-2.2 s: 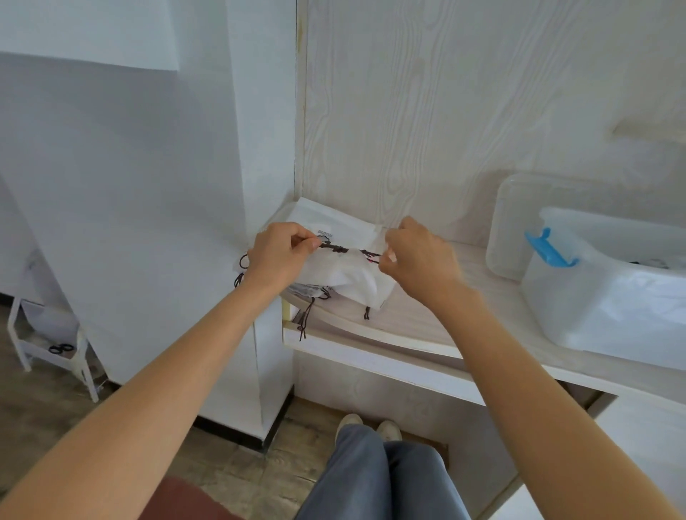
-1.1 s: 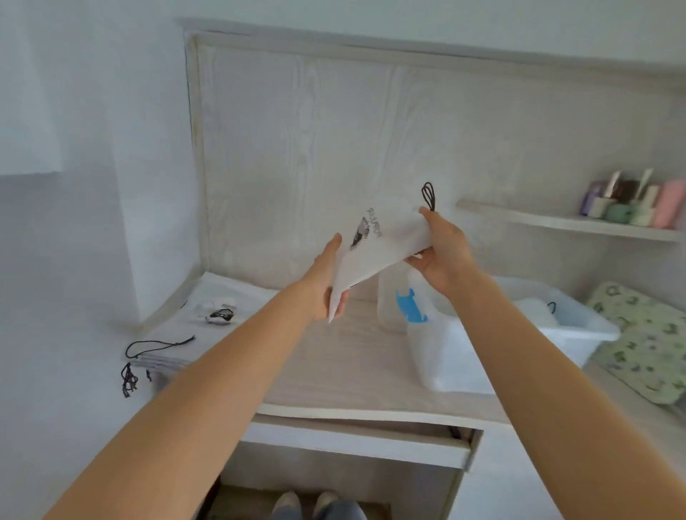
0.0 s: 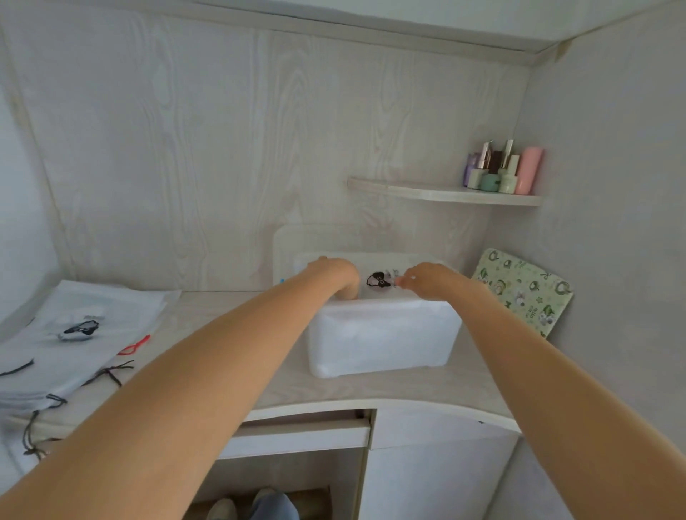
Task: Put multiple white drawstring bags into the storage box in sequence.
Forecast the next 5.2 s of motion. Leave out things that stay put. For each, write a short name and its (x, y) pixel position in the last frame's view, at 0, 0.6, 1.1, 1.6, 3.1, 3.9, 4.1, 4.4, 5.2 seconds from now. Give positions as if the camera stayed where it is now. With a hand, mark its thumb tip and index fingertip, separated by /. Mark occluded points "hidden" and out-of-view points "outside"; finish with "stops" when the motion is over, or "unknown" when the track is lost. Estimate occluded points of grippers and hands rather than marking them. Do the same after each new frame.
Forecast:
white drawstring bag with dark cartoon print: (382, 282) (401, 280) (401, 280) hidden hidden hidden hidden hidden hidden
white drawstring bag with brown bear print: (73, 337) (73, 337) (73, 337) (39, 345) (78, 321) (94, 317) (111, 315) (117, 316) (116, 318)
left hand: (349, 300)/(334, 277) (238, 228)/(243, 218) (30, 302)/(42, 283) (17, 351)/(39, 342) (26, 316)/(36, 327) (61, 321)/(64, 332) (79, 328)/(88, 328) (78, 357)/(78, 355) (56, 327)/(54, 333)
right hand: (399, 274)/(405, 278) (296, 236)/(297, 222) (68, 327)/(92, 297) (18, 396)/(43, 378) (133, 334)/(127, 338) (143, 316)/(137, 324) (145, 313)/(147, 315) (187, 333)/(174, 332) (179, 319)/(182, 331)

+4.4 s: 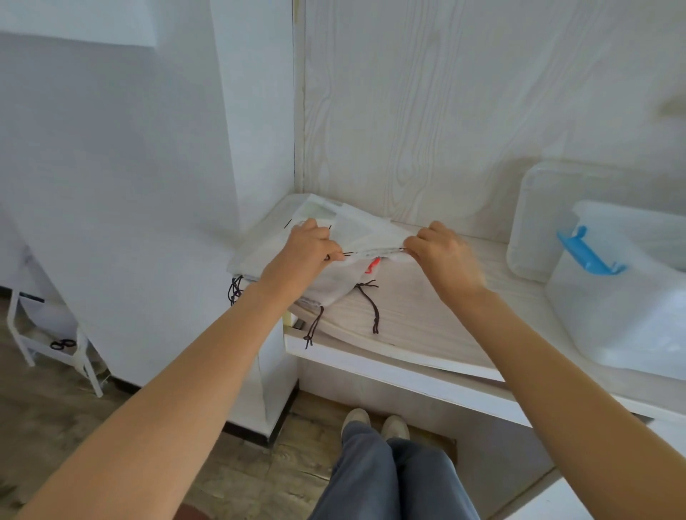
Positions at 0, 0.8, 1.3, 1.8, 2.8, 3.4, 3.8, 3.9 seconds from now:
white drawstring bag with brown bear print: (370, 234) (371, 236) (388, 234) (390, 234) (381, 231) (384, 235) (396, 242) (399, 243)
left hand: (338, 266)/(338, 264) (323, 233)/(317, 237) (372, 234)/(375, 243) (381, 246)/(382, 253) (384, 244)/(392, 252) (372, 266)/(393, 247) (370, 257)/(369, 255) (370, 247)/(367, 252)
right hand: (426, 267)/(422, 263) (427, 250)/(430, 264) (405, 254)/(401, 261) (384, 258)/(385, 257) (397, 279)/(400, 278) (395, 274)/(398, 274) (423, 261)/(429, 271) (419, 261)/(426, 270)

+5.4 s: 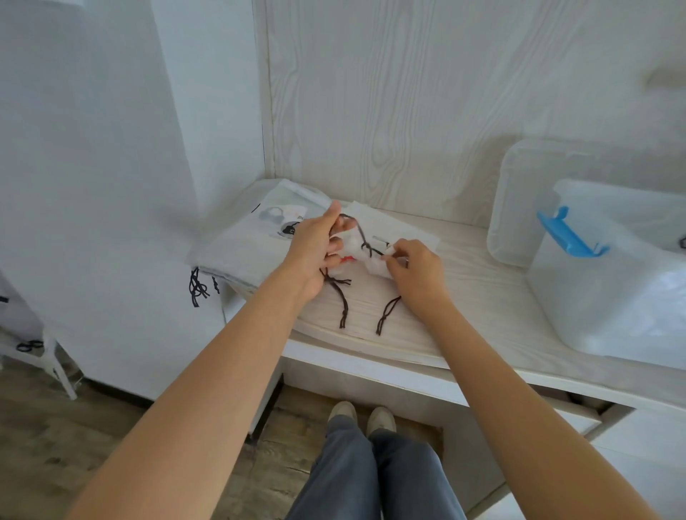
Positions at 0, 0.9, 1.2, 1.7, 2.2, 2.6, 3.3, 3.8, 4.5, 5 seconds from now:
white drawstring bag with brown bear print: (384, 232) (388, 232) (397, 229) (390, 233) (385, 224) (400, 231) (402, 231) (391, 228) (386, 227) (383, 231)
left hand: (341, 203)/(342, 227) (362, 223)/(379, 224) (373, 235)/(389, 221) (374, 237)/(389, 218) (387, 245)/(405, 229) (383, 242)/(400, 223) (385, 247)/(404, 227) (389, 250)/(382, 242) (380, 244)/(382, 249) (379, 240)/(384, 248)
right hand: (387, 255)/(386, 255) (399, 242)/(400, 252) (398, 236)/(401, 247) (399, 231)/(398, 234) (392, 240)/(386, 242) (383, 247)/(385, 268) (390, 246)/(378, 246) (398, 238)/(387, 247) (395, 243)/(393, 252) (399, 245)/(403, 245)

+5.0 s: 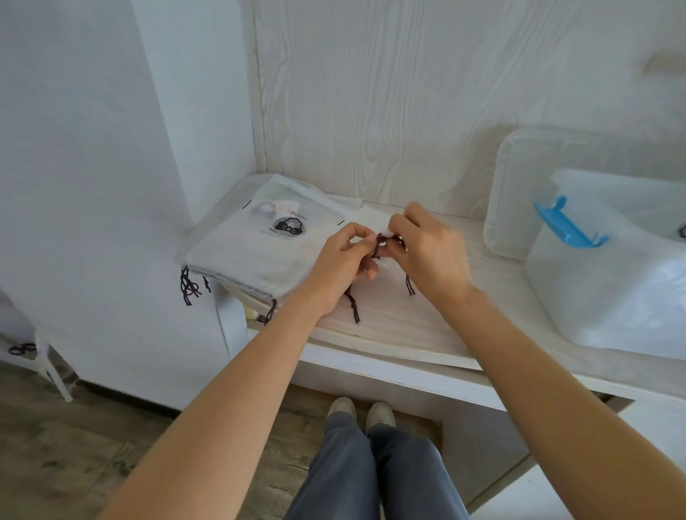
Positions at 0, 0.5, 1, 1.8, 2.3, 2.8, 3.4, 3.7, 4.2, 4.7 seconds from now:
white drawstring bag with brown bear print: (377, 225) (378, 227) (379, 229) (378, 232) (379, 228) (398, 201) (548, 152) (674, 160) (660, 221) (632, 240)
left hand: (373, 234)/(378, 243) (375, 236)/(385, 246) (356, 229)/(363, 236) (313, 228)/(325, 227) (337, 225)/(346, 228) (376, 163)/(348, 158) (614, 111)/(528, 68) outside outside/(685, 213) outside/(651, 222)
right hand: (394, 239)/(399, 239) (395, 235)/(402, 246) (395, 243)/(398, 241) (413, 237)/(420, 243) (369, 260)/(378, 224) (425, 158)/(427, 153) outside outside outside outside

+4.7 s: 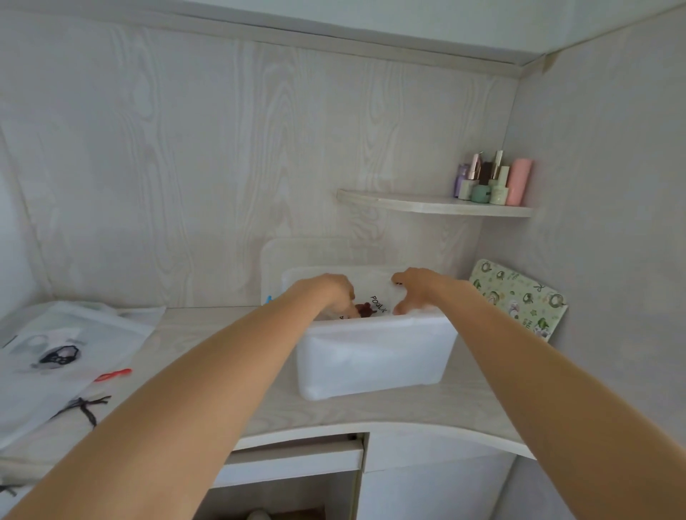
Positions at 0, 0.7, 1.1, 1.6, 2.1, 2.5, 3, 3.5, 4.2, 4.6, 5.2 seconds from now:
white drawstring bag with dark cords: (54, 362) (54, 362) (54, 362) (69, 371) (65, 356) (80, 341) (95, 333) (95, 348) (111, 347) (90, 352) (81, 344)
left hand: (360, 316)/(348, 297) (119, 272)/(128, 263) (34, 354)/(44, 327) (17, 448)/(52, 381) (32, 352)/(31, 349) outside outside outside (19, 364)/(6, 352) (12, 326)/(11, 351) (28, 313)/(48, 310)
right hand: (392, 311)/(392, 277) (173, 292)/(172, 266) (45, 372)/(69, 341) (82, 375)/(95, 363) (52, 345)/(62, 354) (114, 316)/(105, 340) (134, 304)/(117, 303) (113, 298)/(93, 308) (155, 326)/(150, 333) (92, 346)/(84, 356) (57, 334)/(37, 337)

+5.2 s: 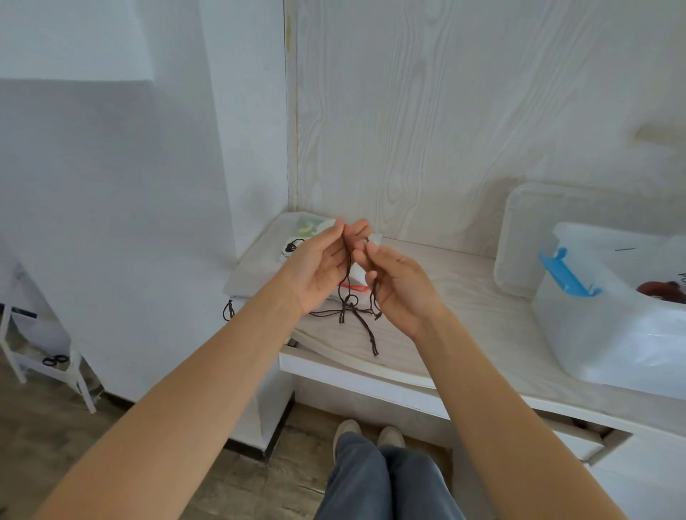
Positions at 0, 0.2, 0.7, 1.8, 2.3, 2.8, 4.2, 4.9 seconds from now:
white drawstring bag with dark cords: (362, 257) (357, 236) (354, 263) (356, 270) (358, 266) (360, 265) (354, 279) (365, 281)
left hand: (347, 221)/(370, 222) (358, 218)/(377, 223) (370, 225)/(372, 240) (349, 233)/(348, 239) (341, 222)/(342, 236) (319, 230)/(327, 237) (366, 216)/(365, 211) (340, 228)/(354, 225)
right hand: (367, 246)/(358, 245) (358, 248)/(346, 251) (374, 265)/(378, 270) (369, 253)/(366, 260) (390, 241)/(390, 246) (406, 239)/(404, 247) (356, 248)/(350, 249) (368, 246)/(365, 236)

